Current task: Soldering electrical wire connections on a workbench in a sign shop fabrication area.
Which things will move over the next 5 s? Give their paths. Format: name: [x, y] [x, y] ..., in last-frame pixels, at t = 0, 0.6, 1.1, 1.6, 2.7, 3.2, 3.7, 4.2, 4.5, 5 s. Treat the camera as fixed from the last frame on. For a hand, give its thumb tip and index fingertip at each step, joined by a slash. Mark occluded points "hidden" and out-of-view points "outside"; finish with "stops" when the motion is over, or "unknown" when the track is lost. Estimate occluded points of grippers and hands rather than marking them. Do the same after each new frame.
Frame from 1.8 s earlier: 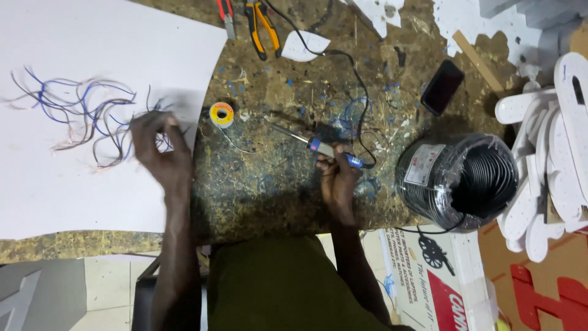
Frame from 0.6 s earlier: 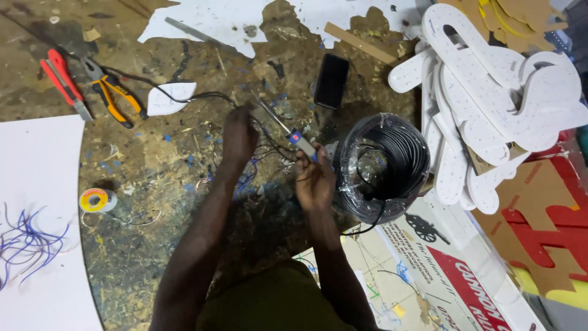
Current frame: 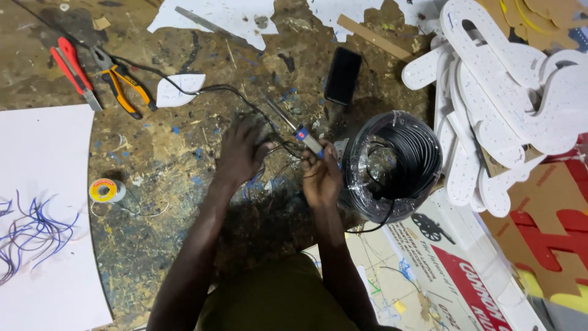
blue and grey soldering iron: [308, 140] [312, 139] [319, 139] [269, 153] [232, 176] [232, 172] [169, 180] [201, 171] [216, 165] [194, 201]
short black wire: hidden hidden hidden hidden hidden hidden hidden hidden [76, 236] [95, 223]
left hand: [274, 145]/[264, 127] [266, 168]/[261, 153] [248, 166]/[246, 166] [159, 188]/[158, 177] [164, 223]/[170, 219] [172, 224]/[178, 222] [143, 218]/[150, 216] [120, 225]/[121, 221] [74, 241]/[70, 238] [92, 227]/[88, 225]
right hand: [329, 150]/[321, 141] [334, 149]/[326, 141] [345, 148]/[336, 141] [294, 160]/[286, 154] [256, 177]/[248, 175] [253, 180]/[249, 176] [187, 188]/[185, 180] [218, 180]/[217, 173] [233, 172]/[231, 162] [218, 194]/[216, 192]

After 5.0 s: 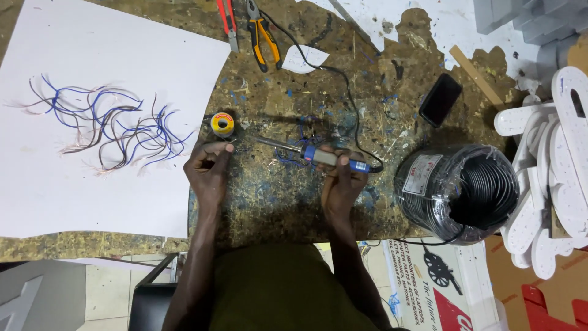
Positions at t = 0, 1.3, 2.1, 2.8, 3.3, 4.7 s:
blue and grey soldering iron: [319, 155] [314, 157] [315, 158] [323, 154] [341, 155] [362, 151]
short black wire: [233, 143] [241, 143] [242, 143] [217, 151] hidden hidden
left hand: [231, 145]/[227, 143] [238, 144]/[237, 146] [237, 143]/[237, 145] [217, 154]/[213, 160] [209, 158]/[206, 155] [247, 123]/[239, 125]
right hand: [347, 156]/[341, 154] [338, 160]/[330, 159] [340, 159]/[332, 158] [347, 153]/[339, 154] [368, 155]/[360, 156] [384, 157]/[378, 157]

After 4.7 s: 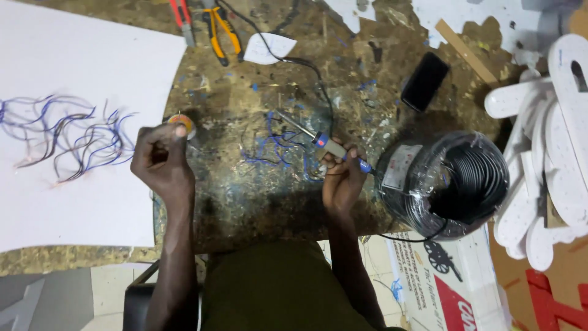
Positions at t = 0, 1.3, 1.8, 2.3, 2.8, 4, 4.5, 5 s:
blue and grey soldering iron: [330, 145] [276, 159] [276, 159] [277, 159] [281, 157] [304, 158] [320, 159] [316, 157]
short black wire: [182, 127] [194, 150] [194, 151] [195, 151] [195, 148] [180, 168] stops
left hand: [189, 126]/[178, 129] [192, 150]/[192, 151] [192, 150]/[192, 152] [194, 151]/[193, 153] [193, 149]/[191, 151] [235, 189]/[232, 179] [214, 183]/[213, 180] [208, 192]/[207, 183]
right hand: [354, 151]/[348, 151] [297, 157]/[293, 157] [299, 157]/[296, 158] [299, 157]/[297, 159] [302, 156]/[301, 158] [327, 157]/[321, 159] [344, 158]/[334, 158] [342, 155]/[330, 155]

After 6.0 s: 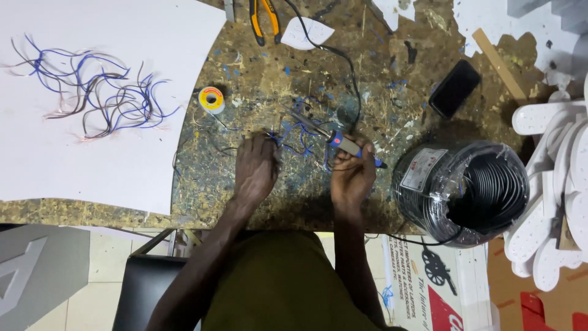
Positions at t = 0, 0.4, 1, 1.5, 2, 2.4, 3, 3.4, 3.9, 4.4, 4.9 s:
blue and grey soldering iron: [345, 143] [337, 141] [311, 144] [306, 144] [307, 142] [307, 143] [309, 143] [316, 141] [320, 147] [358, 150] [383, 160]
short black wire: [272, 138] [254, 150] [232, 125] [234, 126] [235, 126] [235, 127] [234, 129] [213, 141] [178, 141] stops
short blue wire: hidden hidden hidden hidden hidden hidden hidden hidden hidden [305, 115] [320, 96]
left hand: [276, 156]/[273, 151] [246, 155]/[252, 154] [222, 130]/[224, 129] [222, 126]/[226, 124] [220, 122]/[225, 119] [221, 122]/[227, 121] [222, 126]/[226, 124] [195, 148]/[199, 145] [218, 162]/[222, 160] [274, 151]/[280, 146] [314, 98]/[322, 89]
right hand: [371, 147]/[360, 146] [364, 143]/[353, 142] [336, 145]/[334, 147] [330, 144]/[328, 145] [329, 141]/[325, 142] [331, 142]/[326, 143] [333, 143]/[327, 144] [340, 143]/[334, 144] [345, 148]/[339, 148] [380, 154]/[372, 153] [405, 170]/[396, 165]

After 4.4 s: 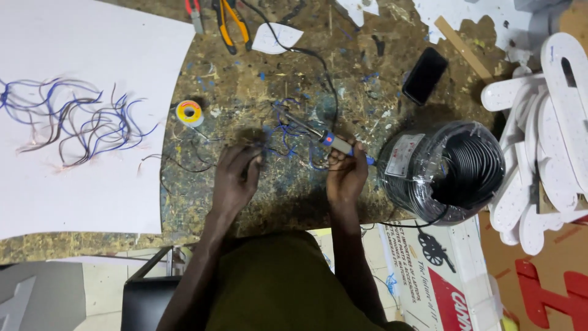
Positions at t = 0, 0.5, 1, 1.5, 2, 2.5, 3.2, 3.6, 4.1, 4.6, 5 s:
blue and grey soldering iron: [337, 143] [363, 150] [333, 139] [295, 146] [289, 146] [288, 145] [289, 144] [290, 144] [295, 143] [312, 143] [338, 139]
short blue wire: [280, 115] [295, 96] [229, 137] [208, 138] [207, 136] [207, 135] [207, 134] [208, 133] [208, 146] [208, 184] [208, 184]
left hand: [255, 154]/[260, 149] [289, 98]/[295, 88] [226, 138]/[223, 139] [206, 140]/[206, 142] [204, 137]/[206, 138] [208, 138]/[207, 139] [205, 137]/[206, 137] [209, 138]/[209, 137] [211, 145]/[210, 145] [216, 164]/[210, 158] [267, 120]/[270, 109]
right hand: [359, 145]/[351, 145] [385, 157]/[376, 153] [356, 141]/[349, 140] [315, 144]/[316, 143] [310, 144]/[307, 145] [309, 144]/[306, 145] [310, 143]/[308, 144] [311, 143]/[307, 144] [317, 140]/[314, 141] [335, 143]/[327, 143] [358, 144]/[351, 142]

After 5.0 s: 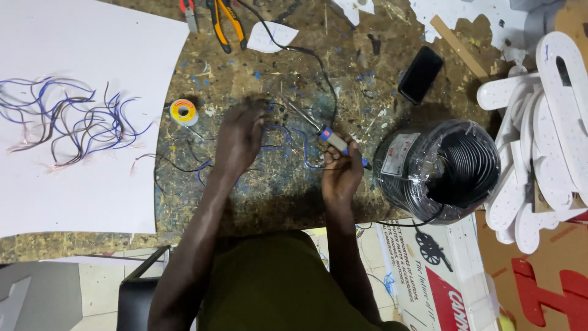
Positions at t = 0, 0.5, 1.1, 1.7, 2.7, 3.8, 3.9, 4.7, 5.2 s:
blue and grey soldering iron: [334, 139] [337, 140] [297, 141] [287, 141] [286, 141] [285, 141] [287, 140] [290, 145] [328, 145]
short blue wire: [271, 106] [260, 105] [185, 135] [210, 133] [212, 132] [212, 134] [212, 135] [203, 164] [240, 163]
left hand: [263, 120]/[266, 110] [264, 106]/[266, 102] [184, 138]/[184, 133] [208, 135]/[207, 131] [206, 130]/[208, 128] [208, 134]/[208, 132] [209, 137]/[208, 134] [197, 165]/[195, 159] [227, 153]/[225, 148]
right hand: [354, 144]/[347, 142] [359, 145]/[351, 143] [320, 136]/[316, 137] [308, 139]/[304, 139] [307, 137]/[302, 139] [306, 138]/[302, 140] [308, 136]/[304, 139] [311, 142]/[304, 144] [349, 143]/[341, 143]

